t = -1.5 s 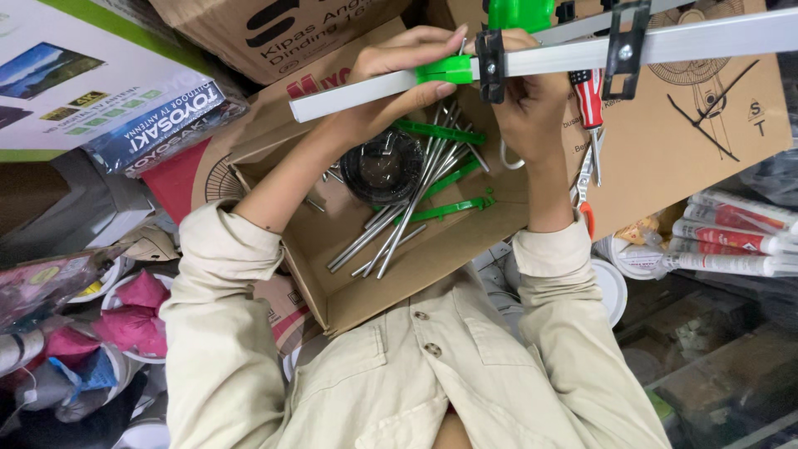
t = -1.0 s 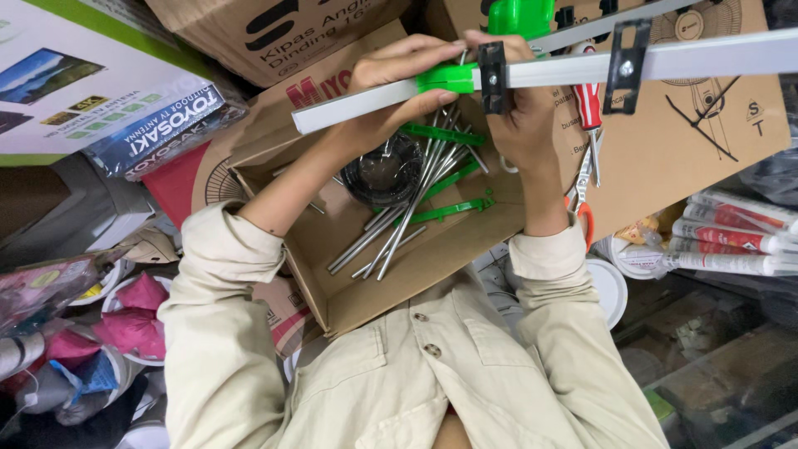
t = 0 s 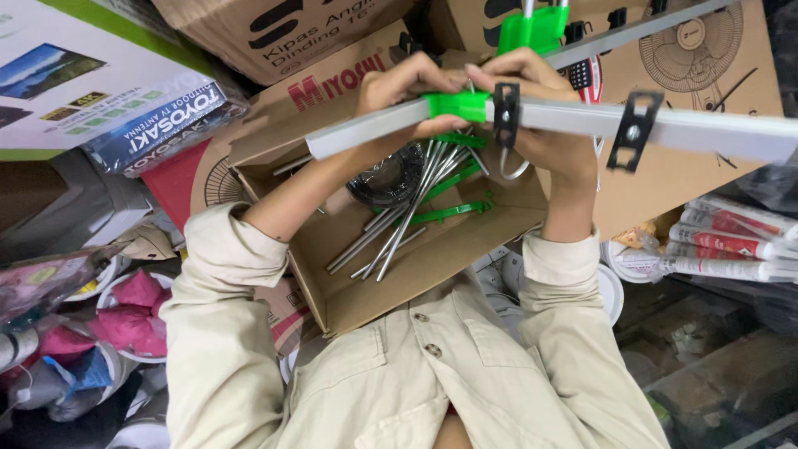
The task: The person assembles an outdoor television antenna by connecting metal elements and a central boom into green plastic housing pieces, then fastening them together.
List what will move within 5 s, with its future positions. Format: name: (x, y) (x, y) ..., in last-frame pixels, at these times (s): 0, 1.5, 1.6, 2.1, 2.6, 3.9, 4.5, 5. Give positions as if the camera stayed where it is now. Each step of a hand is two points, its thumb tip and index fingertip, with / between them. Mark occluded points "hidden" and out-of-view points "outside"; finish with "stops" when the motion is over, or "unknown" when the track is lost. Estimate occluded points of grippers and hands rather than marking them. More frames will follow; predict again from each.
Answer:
aluminium antenna frame with green brackets: (464, 107) (559, 215) (581, 222) (519, 149) (506, 148) (520, 179) (537, 201) (467, 162)
left hand: (461, 122)/(446, 87) (545, 242)/(559, 214) (556, 247)/(581, 218) (508, 173)/(494, 139) (496, 172)/(485, 137) (462, 172)/(492, 138) (524, 169)/(538, 185) (462, 186)/(459, 101)
right hand: (473, 114)/(469, 67) (573, 221)/(589, 208) (580, 236)/(607, 203) (544, 142)/(527, 127) (518, 149)/(515, 127) (610, 191)/(585, 177) (600, 223)/(611, 211) (489, 213)/(493, 202)

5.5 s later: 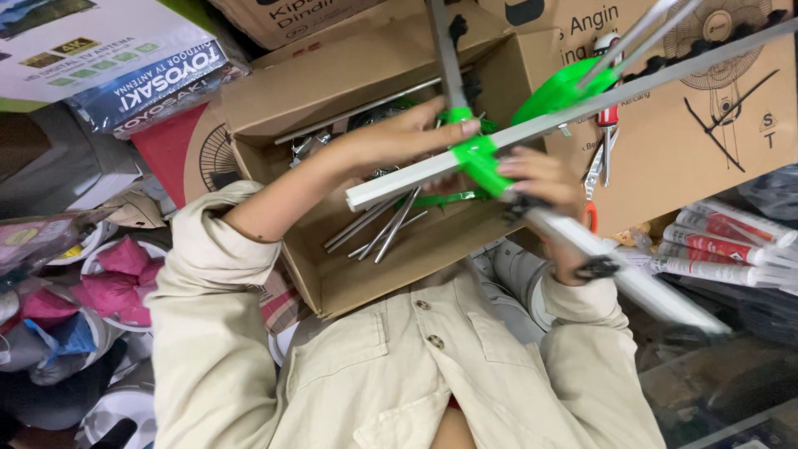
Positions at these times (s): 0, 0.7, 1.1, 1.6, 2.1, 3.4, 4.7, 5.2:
aluminium antenna frame with green brackets: (475, 152) (549, 125) (503, 117) (473, 113) (480, 92) (508, 93) stops
bunch of thin metal rods: (387, 220) (387, 220) (387, 220) (387, 220) (387, 220) (387, 220) (397, 196) (415, 193)
left hand: (469, 134)/(468, 121) (529, 185)/(553, 97) (452, 152)/(508, 73) (464, 133)/(468, 104) (476, 95)/(484, 78) (510, 93)/(528, 74) (513, 101)/(523, 87) (513, 102)/(533, 73)
right hand: (512, 202)/(522, 181) (593, 113)/(624, 61) (535, 82)/(516, 28) (488, 99)/(481, 59) (472, 227)/(503, 170) (476, 179)/(465, 162) (465, 188)/(437, 178) (452, 148)/(452, 146)

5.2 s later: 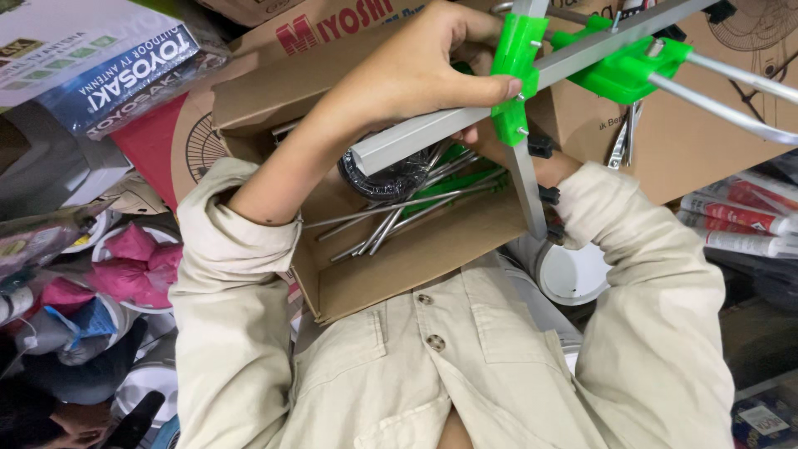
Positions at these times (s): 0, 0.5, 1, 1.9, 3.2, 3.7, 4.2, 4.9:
wrapped coil of black cable: (387, 167) (387, 167) (387, 167) (439, 162) (420, 154) (436, 148) (438, 150) (368, 208)
bunch of thin metal rods: (405, 210) (401, 204) (394, 207) (373, 211) (340, 190) (343, 187) (366, 194) (435, 184)
green plastic strip: (449, 193) (449, 193) (449, 193) (432, 201) hidden hidden hidden (441, 191)
green plastic strip: hidden hidden hidden hidden (364, 188) (368, 144) stops
left hand: (518, 93)/(542, 55) (518, 94)/(534, 70) (509, 95)/(531, 64) (514, 91)/(534, 66) (512, 96)/(538, 56) (514, 92)/(527, 60) (512, 86)/(530, 54) (511, 94)/(527, 72)
right hand: (450, 131)/(450, 129) (467, 131)/(464, 134) (440, 152)/(439, 144) (473, 136)/(467, 128) (439, 191)/(427, 181) (483, 146)/(476, 137) (477, 128)/(452, 128) (468, 169)/(456, 145)

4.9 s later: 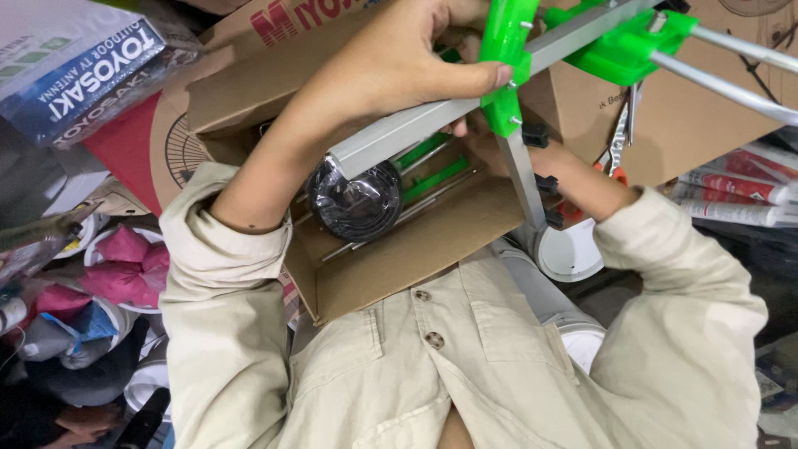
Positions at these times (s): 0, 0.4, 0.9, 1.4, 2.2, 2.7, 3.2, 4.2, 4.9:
green plastic strip: (436, 180) (430, 198) (430, 198) (430, 198) (430, 198) (430, 198) (430, 198) (430, 198) hidden
left hand: (502, 79)/(519, 53) (500, 81)/(522, 48) (505, 79)/(530, 35) (518, 81)/(557, 13) (524, 76)/(548, 38) (519, 80)/(538, 51) (524, 81)/(533, 57) (515, 75)/(527, 57) (510, 72)/(524, 52)
right hand: (465, 155)/(451, 130) (500, 193)/(448, 167) (452, 174)/(433, 140) (462, 173)/(471, 121) (446, 181)/(443, 141) (445, 159)/(440, 127) (453, 134)/(453, 124) (469, 107)/(472, 114) (466, 111)/(459, 111)

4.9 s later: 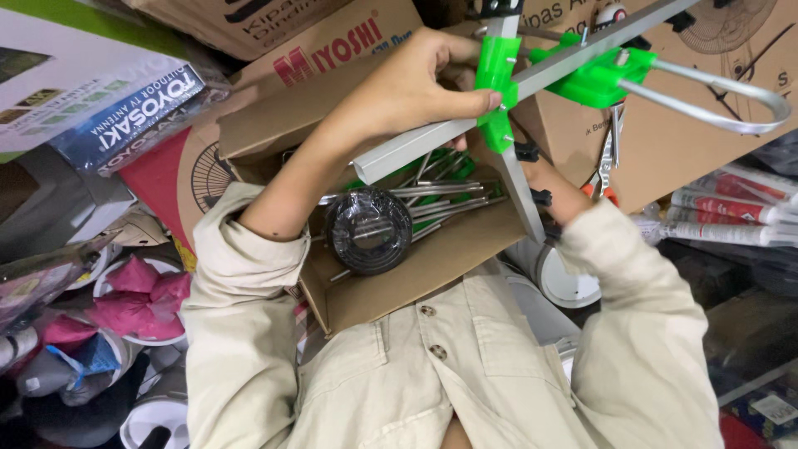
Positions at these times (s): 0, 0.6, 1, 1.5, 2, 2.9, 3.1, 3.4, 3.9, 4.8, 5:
aluminium antenna frame with green brackets: (496, 92) (487, 85) (486, 88) (483, 89) (482, 87) (480, 86) (479, 89) (481, 91) (486, 103) stops
small metal nut: hidden (538, 85) (504, 53) (500, 53) (496, 51) (492, 57) (492, 55) (492, 54) (500, 66) stops
left hand: (495, 102)/(507, 86) (481, 94)/(494, 79) (481, 96)/(493, 81) (483, 96)/(493, 80) (483, 94)/(497, 79) (480, 95)/(489, 82) (479, 91)/(490, 81) (481, 59)/(478, 71) (485, 74)/(473, 84) stops
right hand: (462, 139)/(456, 139) (538, 87)/(547, 79) (511, 52)/(514, 45) (504, 52)/(510, 42) (501, 48)/(504, 43) (490, 62)/(501, 39) (493, 73)/(504, 43) (494, 67)/(504, 41) (506, 69)/(514, 56) (507, 62)/(506, 54) (499, 68)/(510, 52)

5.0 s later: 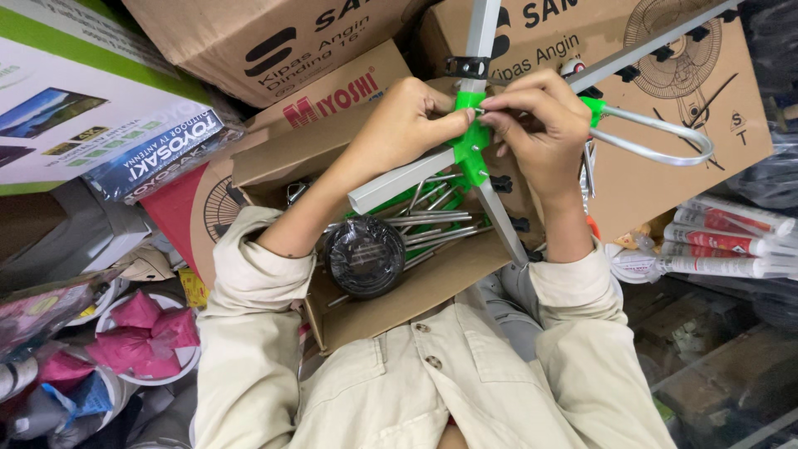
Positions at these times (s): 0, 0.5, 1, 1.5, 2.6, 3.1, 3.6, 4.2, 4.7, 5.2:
aluminium antenna frame with green brackets: (470, 140) (468, 139) (463, 136) (465, 136) (456, 137) stops
left hand: (468, 116)/(459, 124) (464, 116)/(447, 132) (460, 114)/(441, 133) (454, 115)/(434, 136) (445, 115)/(431, 138) (445, 112)/(428, 139) (447, 114)/(436, 134) (450, 115)/(451, 120) stops
right hand: (483, 112)/(490, 100) (480, 110)/(482, 100) (474, 112)/(478, 98) (482, 108)/(469, 97) (469, 115)/(466, 103) (464, 120)/(461, 103) (466, 113)/(464, 98) (470, 114)/(469, 102) (466, 113)/(471, 97) (463, 114)/(468, 97)

